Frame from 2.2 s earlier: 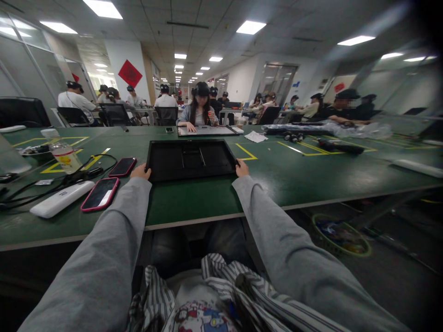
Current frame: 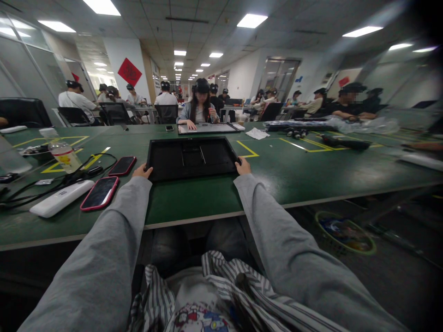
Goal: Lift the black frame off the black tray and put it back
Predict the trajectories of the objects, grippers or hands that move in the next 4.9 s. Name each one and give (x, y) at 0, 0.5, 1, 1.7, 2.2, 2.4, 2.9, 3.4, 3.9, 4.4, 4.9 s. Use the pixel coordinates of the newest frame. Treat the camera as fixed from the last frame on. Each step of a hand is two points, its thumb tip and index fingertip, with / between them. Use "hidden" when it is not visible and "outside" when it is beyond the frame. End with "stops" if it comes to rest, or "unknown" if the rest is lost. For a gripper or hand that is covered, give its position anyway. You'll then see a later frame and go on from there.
black rectangular frame: (188, 139) (188, 140) (189, 140) (188, 140) (188, 142) (188, 143) (187, 140) (186, 137) (187, 139) (186, 138) (194, 93)
left hand: (152, 168)/(147, 164) (150, 169)/(145, 164) (150, 169)/(146, 164) (177, 176)/(176, 172) (180, 189)/(176, 184) (175, 195)/(176, 189) (173, 181)/(177, 176) (177, 162)/(174, 170) (155, 159)/(152, 157) (149, 165)/(150, 164) (142, 152)/(136, 146)
right hand: (237, 164)/(238, 157) (237, 163)/(238, 159) (238, 165)/(238, 160) (213, 170)/(214, 171) (213, 176)/(215, 180) (215, 190)/(216, 184) (212, 176)/(209, 171) (208, 160)/(208, 167) (226, 158)/(228, 153) (238, 162)/(236, 155) (249, 152)/(256, 140)

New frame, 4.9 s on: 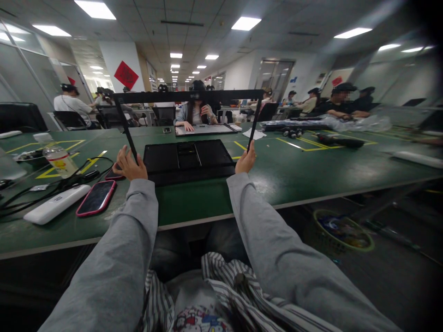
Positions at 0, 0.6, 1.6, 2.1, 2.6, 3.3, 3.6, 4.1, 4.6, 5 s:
black rectangular frame: (189, 96) (184, 136) (184, 141) stops
left hand: (139, 155)/(133, 149) (145, 165)/(144, 163) (145, 169)/(143, 169) stops
right hand: (246, 152)/(252, 140) (236, 160)/(235, 154) (234, 163)/(234, 157) stops

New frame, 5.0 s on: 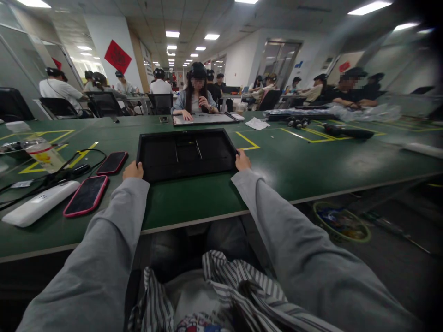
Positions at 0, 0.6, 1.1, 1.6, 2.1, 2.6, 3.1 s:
black rectangular frame: (183, 132) (184, 122) (183, 123) (182, 132) (179, 129) (177, 89) (182, 128)
black tray: (186, 155) (187, 145) (188, 146) (188, 161) (188, 159) (188, 150) (188, 150)
left hand: (141, 163)/(138, 163) (148, 150)/(143, 149) (149, 151)/(144, 149) (140, 169)/(134, 165) (137, 164)/(134, 159) (128, 157)/(119, 146) (137, 164)/(137, 160)
right hand: (238, 155)/(237, 150) (231, 144)/(230, 140) (231, 146)/(230, 141) (241, 158)/(240, 152) (241, 156)/(239, 148) (247, 144)/(250, 132) (239, 156)/(238, 147)

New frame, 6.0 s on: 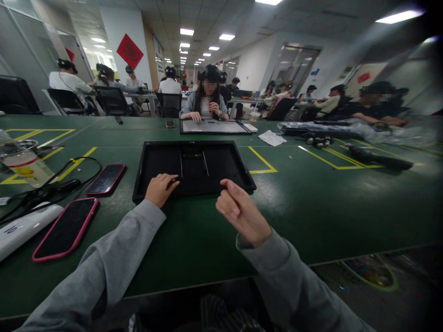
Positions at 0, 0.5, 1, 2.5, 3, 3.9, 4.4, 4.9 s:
black rectangular frame: (190, 143) (191, 142) (192, 130) (191, 141) stops
left hand: (177, 183)/(176, 177) (144, 176)/(138, 173) (141, 174)/(137, 166) (141, 178)/(138, 171) stops
right hand: (232, 183)/(222, 184) (250, 173)/(253, 176) (252, 171)/(254, 166) (247, 176)/(247, 167) stops

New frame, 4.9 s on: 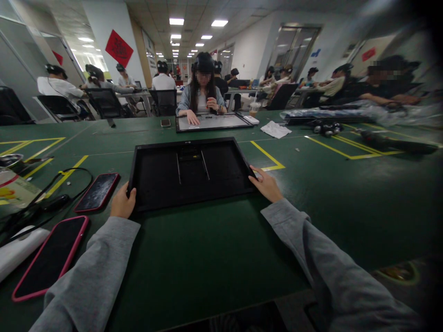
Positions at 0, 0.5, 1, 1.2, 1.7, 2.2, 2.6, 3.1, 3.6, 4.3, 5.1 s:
black rectangular frame: (186, 142) (187, 142) (187, 142) (187, 142) (186, 142) (184, 96) (184, 134) (186, 141) (186, 143) (184, 135) (181, 146)
black tray: (191, 174) (191, 174) (191, 174) (191, 174) (191, 174) (191, 174) (191, 174) (191, 174) (192, 174) (188, 158) (187, 179)
left hand: (135, 188)/(131, 181) (135, 189)/(130, 181) (134, 189)/(131, 181) (135, 189)/(131, 181) (134, 188)/(131, 181) (123, 185)/(112, 171) (131, 186)/(127, 177) (134, 188)/(130, 180) (153, 192)/(152, 184) (170, 185)/(167, 180) (162, 196)/(158, 198)
right hand: (251, 177)/(251, 168) (251, 177)/(251, 167) (250, 177)/(251, 167) (251, 177)/(251, 167) (251, 177)/(251, 168) (265, 168)/(273, 156) (254, 174)/(254, 165) (252, 177)/(252, 168) (245, 178)/(245, 172) (215, 179)/(218, 174) (234, 190)/(235, 188)

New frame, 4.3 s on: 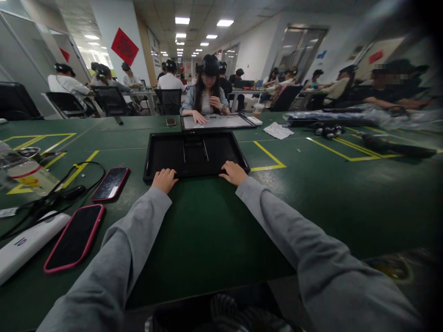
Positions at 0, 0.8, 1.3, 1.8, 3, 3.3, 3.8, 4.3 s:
black rectangular frame: (192, 134) (190, 143) (193, 142) (200, 93) (194, 141) stops
black tray: (195, 155) (195, 173) stops
left hand: (178, 180)/(175, 175) (172, 188)/(167, 190) (142, 186)/(140, 182) (135, 181)/(122, 168) (143, 185)/(141, 182) (143, 185)/(139, 182) (143, 185)/(139, 182) (147, 182)/(142, 173)
right hand: (220, 175)/(222, 171) (238, 185)/(239, 183) (258, 175)/(258, 164) (281, 170)/(292, 154) (256, 176)/(256, 165) (256, 176)/(255, 165) (255, 177)/(254, 165) (258, 175)/(256, 169)

